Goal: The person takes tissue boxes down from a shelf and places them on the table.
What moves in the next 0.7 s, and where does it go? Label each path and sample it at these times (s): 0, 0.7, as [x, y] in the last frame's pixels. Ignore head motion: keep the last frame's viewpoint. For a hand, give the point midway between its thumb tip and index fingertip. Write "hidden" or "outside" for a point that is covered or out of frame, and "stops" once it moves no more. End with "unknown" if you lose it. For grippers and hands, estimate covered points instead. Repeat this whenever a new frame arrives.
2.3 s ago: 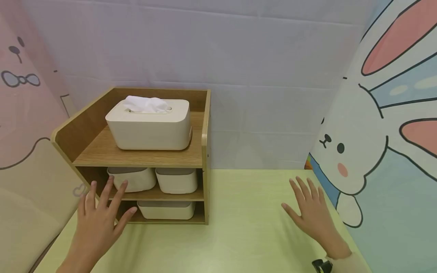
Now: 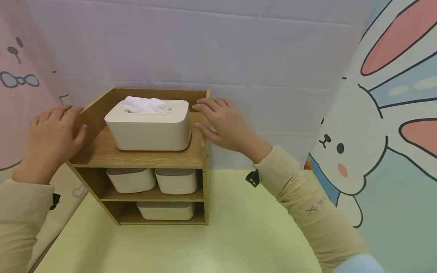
right hand: [194, 116] [168, 121]

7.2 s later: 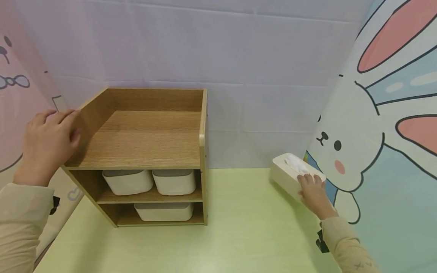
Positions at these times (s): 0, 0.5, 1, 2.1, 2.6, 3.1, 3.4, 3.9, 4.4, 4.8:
cream plastic tissue box: [297, 177] [303, 185] stops
right hand: [299, 185] [303, 193] [301, 195] [291, 187] [272, 182] [250, 185] [236, 190] [217, 204] [200, 214] [185, 215]

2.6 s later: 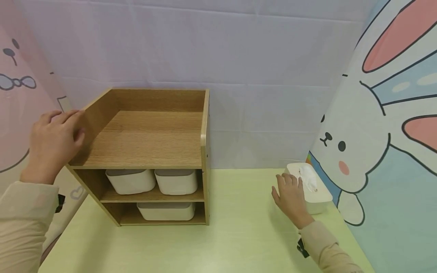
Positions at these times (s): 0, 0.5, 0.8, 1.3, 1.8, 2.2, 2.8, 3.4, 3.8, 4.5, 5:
right hand: [275, 182] [252, 185] [238, 191] [219, 204] [201, 214] [186, 215] [172, 192] [170, 184] [170, 184] [168, 182] [166, 182]

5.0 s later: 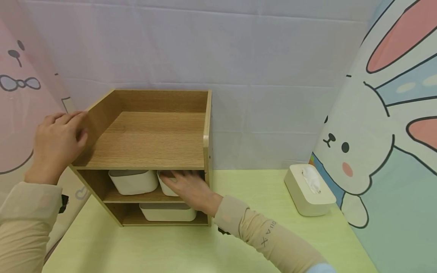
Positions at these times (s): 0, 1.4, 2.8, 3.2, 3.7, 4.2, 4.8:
cream plastic tissue box: [178, 183] [178, 185] [180, 186] [181, 186] [181, 187] [182, 192] [181, 197]
right hand: [169, 181] [170, 184] [173, 185] [175, 185] [178, 190] [178, 200] [180, 215]

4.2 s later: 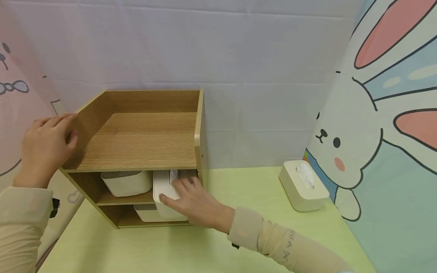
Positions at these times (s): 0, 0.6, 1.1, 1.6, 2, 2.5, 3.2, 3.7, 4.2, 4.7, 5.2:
cream plastic tissue box: [175, 192] [174, 197] [175, 205] [185, 213] [198, 223] [219, 233] [245, 223] [250, 208] [256, 196] [263, 190] [267, 187]
right hand: [172, 200] [174, 215] [183, 229] [198, 241] [218, 251] [242, 267] [264, 251] [260, 232] [264, 214] [268, 205] [269, 201]

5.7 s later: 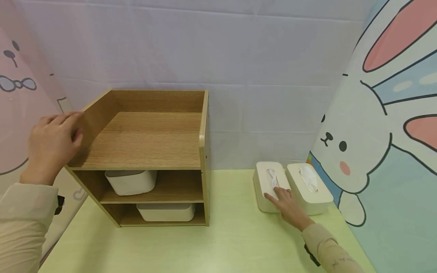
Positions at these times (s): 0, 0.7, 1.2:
right hand: [273, 199] [268, 198] [250, 198]

